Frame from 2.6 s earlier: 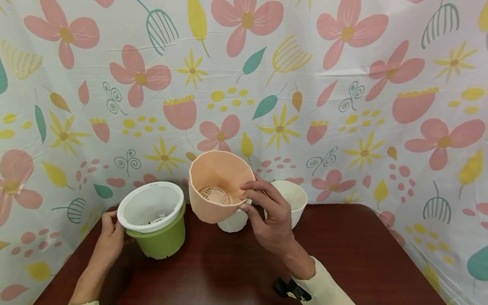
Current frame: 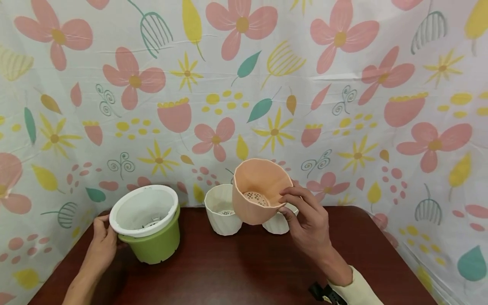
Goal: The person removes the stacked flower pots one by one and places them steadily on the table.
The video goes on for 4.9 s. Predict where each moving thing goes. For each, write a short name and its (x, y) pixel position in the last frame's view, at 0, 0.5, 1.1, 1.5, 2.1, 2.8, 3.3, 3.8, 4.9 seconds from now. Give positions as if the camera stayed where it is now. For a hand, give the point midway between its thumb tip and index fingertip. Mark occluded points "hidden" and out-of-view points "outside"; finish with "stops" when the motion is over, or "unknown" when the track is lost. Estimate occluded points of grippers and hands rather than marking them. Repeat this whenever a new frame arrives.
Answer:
peach plastic flower pot: (261, 191) (272, 192) (283, 192) (288, 190) (304, 189) (320, 187) (333, 183) (339, 182) (342, 189)
right hand: (286, 205) (297, 204) (309, 205) (316, 203) (331, 204) (347, 200) (361, 197) stops

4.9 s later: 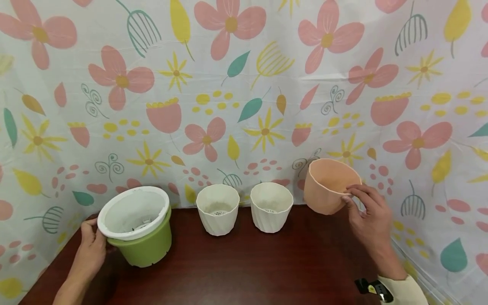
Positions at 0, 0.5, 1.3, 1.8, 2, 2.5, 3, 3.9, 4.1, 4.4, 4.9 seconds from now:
peach plastic flower pot: (331, 186) (329, 189) (326, 194) (327, 196) (326, 198) (325, 199) (324, 201) (321, 204) stops
right hand: (351, 193) (350, 195) (345, 201) (346, 203) (345, 204) (344, 207) (343, 209) (341, 211) stops

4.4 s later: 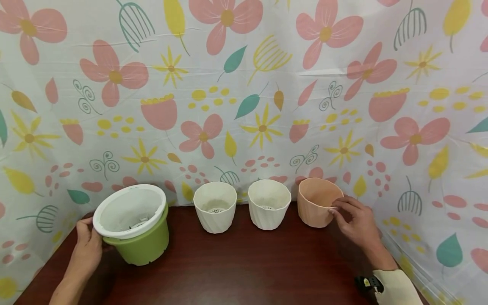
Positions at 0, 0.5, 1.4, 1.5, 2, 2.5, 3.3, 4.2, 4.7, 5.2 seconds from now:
right hand: (338, 209) (338, 210) (341, 206) (340, 206) (336, 204) (333, 204) (328, 205) (318, 205) (315, 203) (310, 203)

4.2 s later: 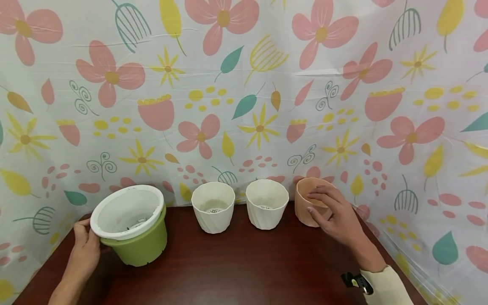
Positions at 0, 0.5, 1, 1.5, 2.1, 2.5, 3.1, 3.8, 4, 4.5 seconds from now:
right hand: (315, 204) (312, 202) (307, 202) (302, 201) (298, 201) (293, 203) (287, 205) (279, 207) (277, 207) (272, 207)

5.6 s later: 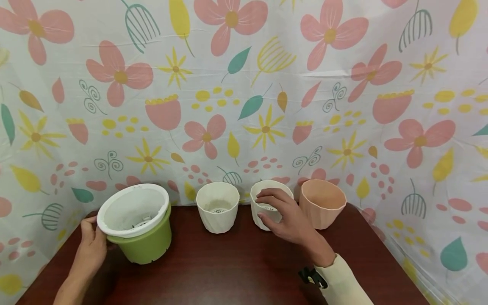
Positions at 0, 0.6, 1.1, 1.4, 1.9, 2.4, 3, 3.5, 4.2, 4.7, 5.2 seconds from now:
right hand: (266, 209) (255, 210) (246, 210) (241, 211) (228, 213) (219, 215) (204, 215) (197, 216) (186, 217) (175, 217) (171, 217)

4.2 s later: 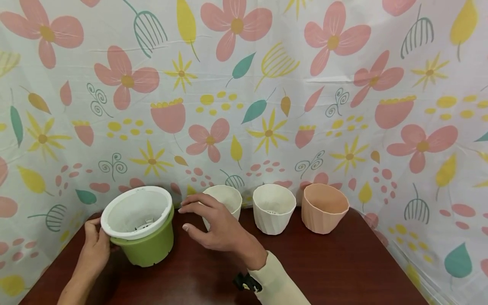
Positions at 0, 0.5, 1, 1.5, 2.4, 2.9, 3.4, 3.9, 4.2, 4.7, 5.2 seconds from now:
right hand: (189, 220) (179, 219) (174, 219) (169, 219) (161, 222) (160, 226) stops

